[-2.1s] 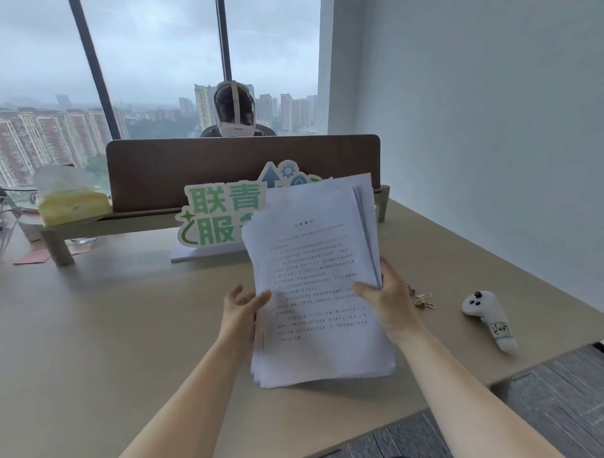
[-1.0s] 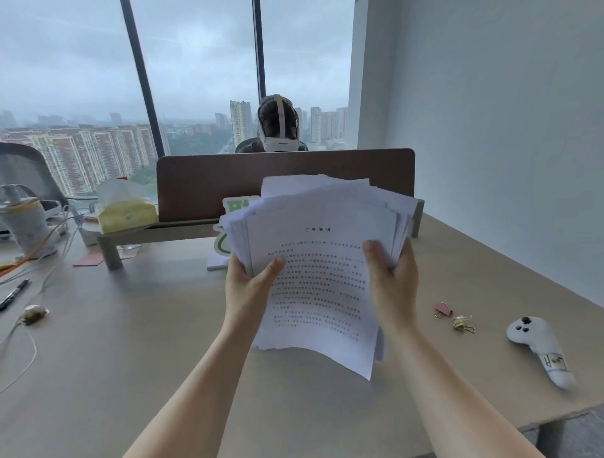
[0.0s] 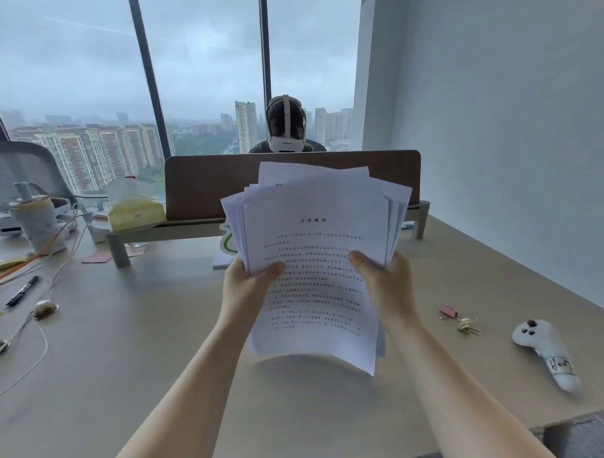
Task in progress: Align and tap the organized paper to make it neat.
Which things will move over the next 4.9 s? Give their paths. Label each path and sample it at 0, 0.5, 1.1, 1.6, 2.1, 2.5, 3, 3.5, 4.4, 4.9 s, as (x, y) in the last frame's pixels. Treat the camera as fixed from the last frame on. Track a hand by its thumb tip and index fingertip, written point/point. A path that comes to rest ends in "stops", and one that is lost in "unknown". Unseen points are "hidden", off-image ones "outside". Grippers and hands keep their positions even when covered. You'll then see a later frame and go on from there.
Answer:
stack of printed white paper: (316, 267) (316, 264) (294, 309) (295, 314) (294, 300) (291, 295) (292, 301) (293, 304) (273, 293) (262, 310)
left hand: (282, 268)/(273, 257) (273, 262)/(272, 264) (277, 275)/(268, 272) (236, 296)/(226, 282) (237, 284)/(223, 277) (222, 246)/(209, 236) (215, 250)/(223, 250) (228, 264)/(221, 255) (217, 299)/(207, 287) (208, 309)/(195, 294)
right hand: (351, 255)/(349, 241) (377, 236)/(427, 194) (354, 305)/(357, 307) (361, 309)/(360, 301) (354, 303)/(364, 277) (345, 258)/(347, 224) (362, 262)/(364, 241) (365, 271)/(373, 251) (340, 282)/(335, 269) (331, 287)/(338, 262)

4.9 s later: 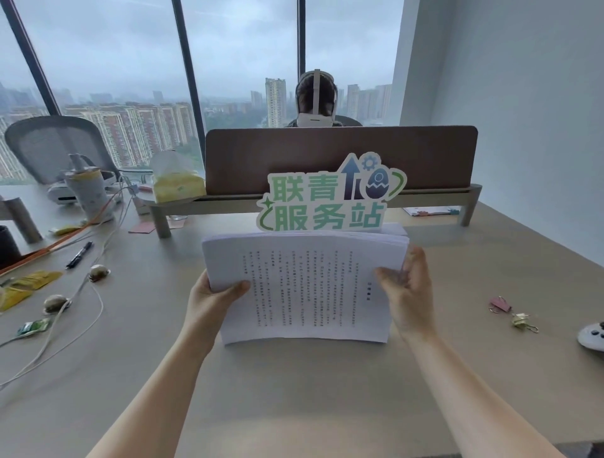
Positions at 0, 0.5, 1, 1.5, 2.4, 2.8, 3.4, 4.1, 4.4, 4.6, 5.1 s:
stack of printed white paper: (306, 288) (304, 289) (304, 292) (302, 285) (302, 293) (298, 265) (347, 245) (320, 262) (322, 266) stops
left hand: (252, 283)/(239, 268) (229, 222)/(233, 231) (253, 282)/(241, 269) (258, 302)/(249, 292) (254, 323)/(252, 311) (255, 298)/(249, 292) (280, 280)/(282, 272) (289, 267)/(291, 266) (269, 227)/(236, 184) (269, 199)/(270, 162) (269, 201)/(281, 180)
right hand: (379, 270)/(389, 244) (382, 252)/(379, 234) (366, 276)/(362, 277) (354, 287)/(351, 291) (356, 311)/(351, 299) (373, 280)/(373, 278) (390, 259)/(392, 247) (364, 261)/(361, 244) (384, 214)/(414, 156) (386, 204)/(374, 171) (378, 208)/(368, 186)

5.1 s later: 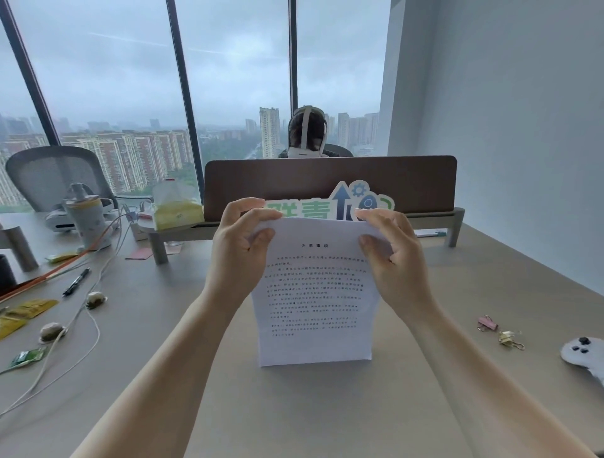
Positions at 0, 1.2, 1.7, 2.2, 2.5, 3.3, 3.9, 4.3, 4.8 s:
left hand: (267, 229)/(278, 211) (271, 247)/(245, 205) (265, 239)/(265, 218) (265, 242)/(272, 220) (264, 240)/(272, 223) (288, 263)/(280, 256) (290, 267)/(286, 261) (293, 295)/(288, 285) (301, 306)/(299, 306)
right hand: (365, 235)/(356, 215) (365, 246)/(389, 193) (370, 240)/(363, 217) (368, 241)/(355, 220) (365, 240)/(354, 221) (353, 269)/(348, 264) (356, 261)/(353, 256) (351, 281)/(345, 275) (353, 294)/(348, 310)

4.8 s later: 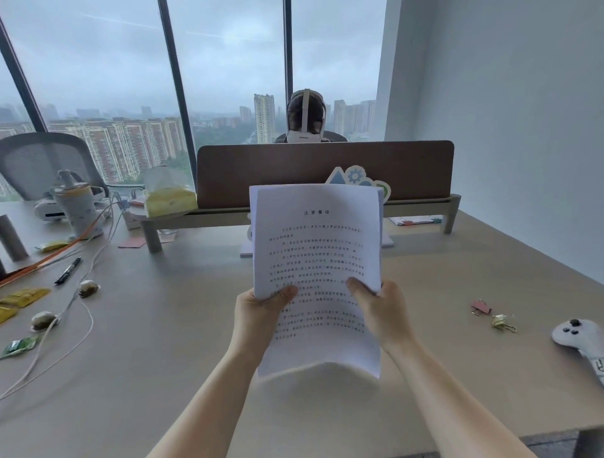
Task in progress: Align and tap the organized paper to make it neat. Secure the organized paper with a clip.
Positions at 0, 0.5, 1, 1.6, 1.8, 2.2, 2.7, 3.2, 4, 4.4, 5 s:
stack of printed white paper: (317, 279) (368, 294) (386, 331) (381, 341) (378, 341) stops
pink binder clip: (481, 308) (481, 308) (481, 308) (481, 308) (481, 308) (469, 301) (456, 293) (400, 273) (332, 261) (330, 262) (327, 269)
left hand: (297, 291)/(295, 291) (344, 294)/(340, 294) (350, 309)/(353, 318) (335, 280)/(343, 294) (334, 282)/(342, 296) (331, 285)/(339, 296) (330, 285)/(338, 293) stops
right hand: (348, 279)/(344, 294) (413, 278)/(401, 265) (422, 320)/(409, 307) (413, 330)/(399, 318) (412, 325)/(402, 316) (480, 297)/(481, 289) (464, 292)/(456, 301) (400, 254)/(391, 274) (320, 254)/(324, 262) (323, 252)/(322, 261) (316, 257)/(316, 267)

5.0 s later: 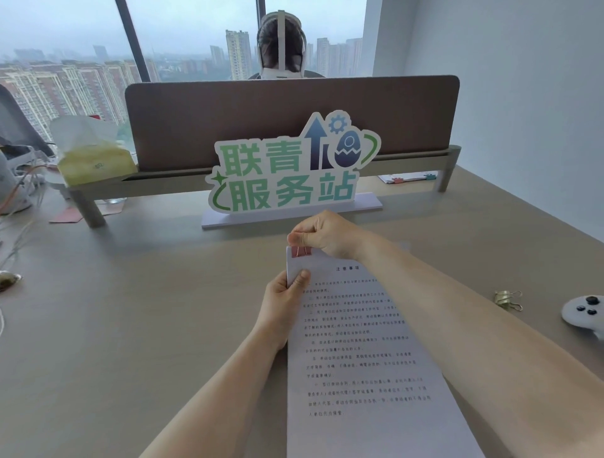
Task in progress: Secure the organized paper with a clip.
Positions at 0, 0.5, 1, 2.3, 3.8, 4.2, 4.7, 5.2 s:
stack of printed white paper: (363, 340) (360, 341) (361, 342) (357, 347) (360, 342) (359, 341) (357, 344) (350, 339)
pink binder clip: (301, 250) (311, 243) (310, 251) (312, 253) (311, 253) (309, 254) (309, 253) (295, 250)
yellow binder clip: (504, 299) (504, 299) (504, 299) (498, 298) (380, 245) (382, 251) (381, 251) (364, 245)
left hand: (307, 273)/(315, 274) (309, 273)/(315, 272) (309, 274)/(315, 272) (309, 274)/(313, 279) (309, 278)/(316, 279) (308, 277)/(315, 280) (309, 277)/(315, 279) (295, 272)/(299, 278)
right hand: (287, 235)/(288, 246) (297, 227)/(298, 237) (294, 234)/(307, 254) (514, 297)/(513, 305) (384, 241)/(378, 233) (384, 246)/(380, 240) (386, 236)/(387, 222) (405, 306)/(391, 311)

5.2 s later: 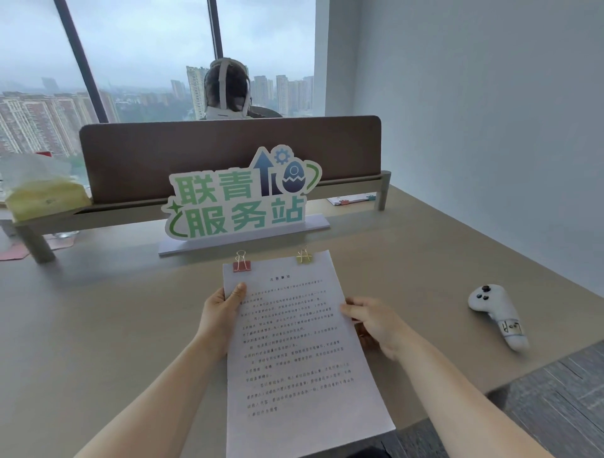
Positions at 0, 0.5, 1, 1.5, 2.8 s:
stack of printed white paper: (295, 342) (253, 350) (173, 337) (121, 332) (112, 333)
pink binder clip: (242, 265) (194, 278) (124, 265) (77, 267) (75, 280)
yellow binder clip: (304, 258) (259, 264) (196, 252) (148, 259) (141, 269)
left hand: (244, 286)/(249, 292) (197, 307)/(206, 310) (107, 355)/(115, 358) (56, 347)/(61, 357) (38, 346)/(44, 345)
right hand: (340, 307)/(330, 312) (301, 321)/(295, 326) (230, 312)/(227, 320) (175, 304)/(175, 315) (179, 300)/(178, 314)

